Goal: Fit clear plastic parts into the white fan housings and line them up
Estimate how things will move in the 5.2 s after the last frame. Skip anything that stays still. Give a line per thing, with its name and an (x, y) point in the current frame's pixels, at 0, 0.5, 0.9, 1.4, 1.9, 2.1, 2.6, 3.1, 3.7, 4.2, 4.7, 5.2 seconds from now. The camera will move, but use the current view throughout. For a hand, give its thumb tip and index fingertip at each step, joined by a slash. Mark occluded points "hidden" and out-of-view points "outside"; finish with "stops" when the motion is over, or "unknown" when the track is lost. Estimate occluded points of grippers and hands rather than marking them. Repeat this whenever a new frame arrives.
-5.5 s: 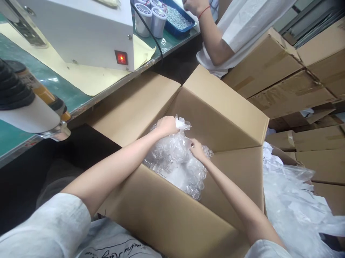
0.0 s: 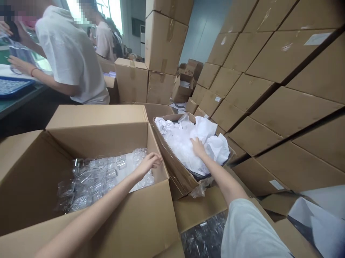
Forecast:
clear plastic bag: (129, 168) (129, 168) (129, 168) (129, 168) (129, 168) (126, 180) (132, 179) (131, 179) (126, 156) (128, 156) (125, 155) (116, 155)
white paper sheet: (211, 140) (200, 147) (200, 147) (200, 147) hidden hidden hidden hidden hidden hidden hidden hidden
left hand: (161, 156)/(160, 159) (150, 180)/(149, 179) (148, 184)/(146, 183) (133, 178)/(131, 176) (107, 175)/(107, 174) (111, 175)/(112, 173) (110, 179)/(111, 177) (108, 179)/(110, 176) (108, 157)/(103, 154) (93, 154)/(99, 155) (103, 158)/(101, 151) (92, 152)/(97, 156)

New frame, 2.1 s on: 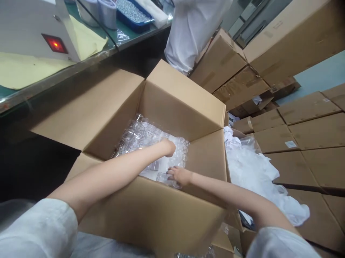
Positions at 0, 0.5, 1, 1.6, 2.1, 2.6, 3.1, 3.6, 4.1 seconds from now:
clear plastic bag: (167, 159) (169, 160) (170, 160) (181, 141) (181, 142) (181, 140) (176, 135) (175, 144) (178, 143)
left hand: (172, 155)/(170, 152) (172, 159)/(170, 156) (170, 157)/(169, 154) (188, 143)/(174, 131) (173, 128)/(173, 131) (182, 140)/(180, 129) (176, 127)/(174, 131) (173, 136)/(174, 131) (177, 146)/(176, 137)
right hand: (175, 177)/(173, 176) (164, 178)/(164, 176) (161, 166)/(164, 168) (192, 133)/(195, 137) (195, 136)/(196, 140) (189, 136)/(191, 140) (163, 167)/(163, 169) (168, 152)/(169, 154) (186, 138)/(185, 144)

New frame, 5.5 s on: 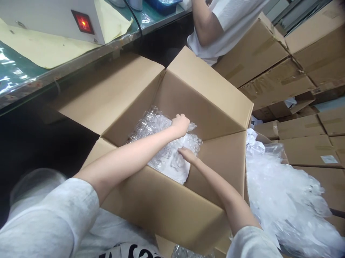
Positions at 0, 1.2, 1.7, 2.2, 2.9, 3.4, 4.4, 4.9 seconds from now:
clear plastic bag: (185, 133) (191, 128) (190, 127) (191, 129) (192, 132) (194, 128) (194, 125) (196, 125)
left hand: (182, 129)/(183, 126) (185, 130)/(187, 124) (183, 127)/(185, 124) (186, 132)/(184, 127) (190, 140)/(184, 132) (183, 130)/(187, 128) (184, 126)/(189, 119) (188, 130)/(189, 128)
right hand: (176, 153)/(177, 152) (198, 136)/(199, 139) (179, 158)/(179, 156) (181, 148)/(181, 145) (190, 132)/(187, 133) (185, 162)/(184, 160) (181, 141)/(180, 141) unknown

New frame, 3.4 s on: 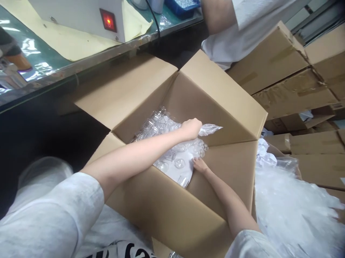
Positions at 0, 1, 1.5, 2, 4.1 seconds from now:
left hand: (191, 133)/(196, 131) (193, 128)/(198, 122) (198, 133)/(198, 131) (193, 138)/(192, 133) (189, 129)/(191, 128)
right hand: (189, 166)/(189, 164) (187, 143)/(186, 144) unknown

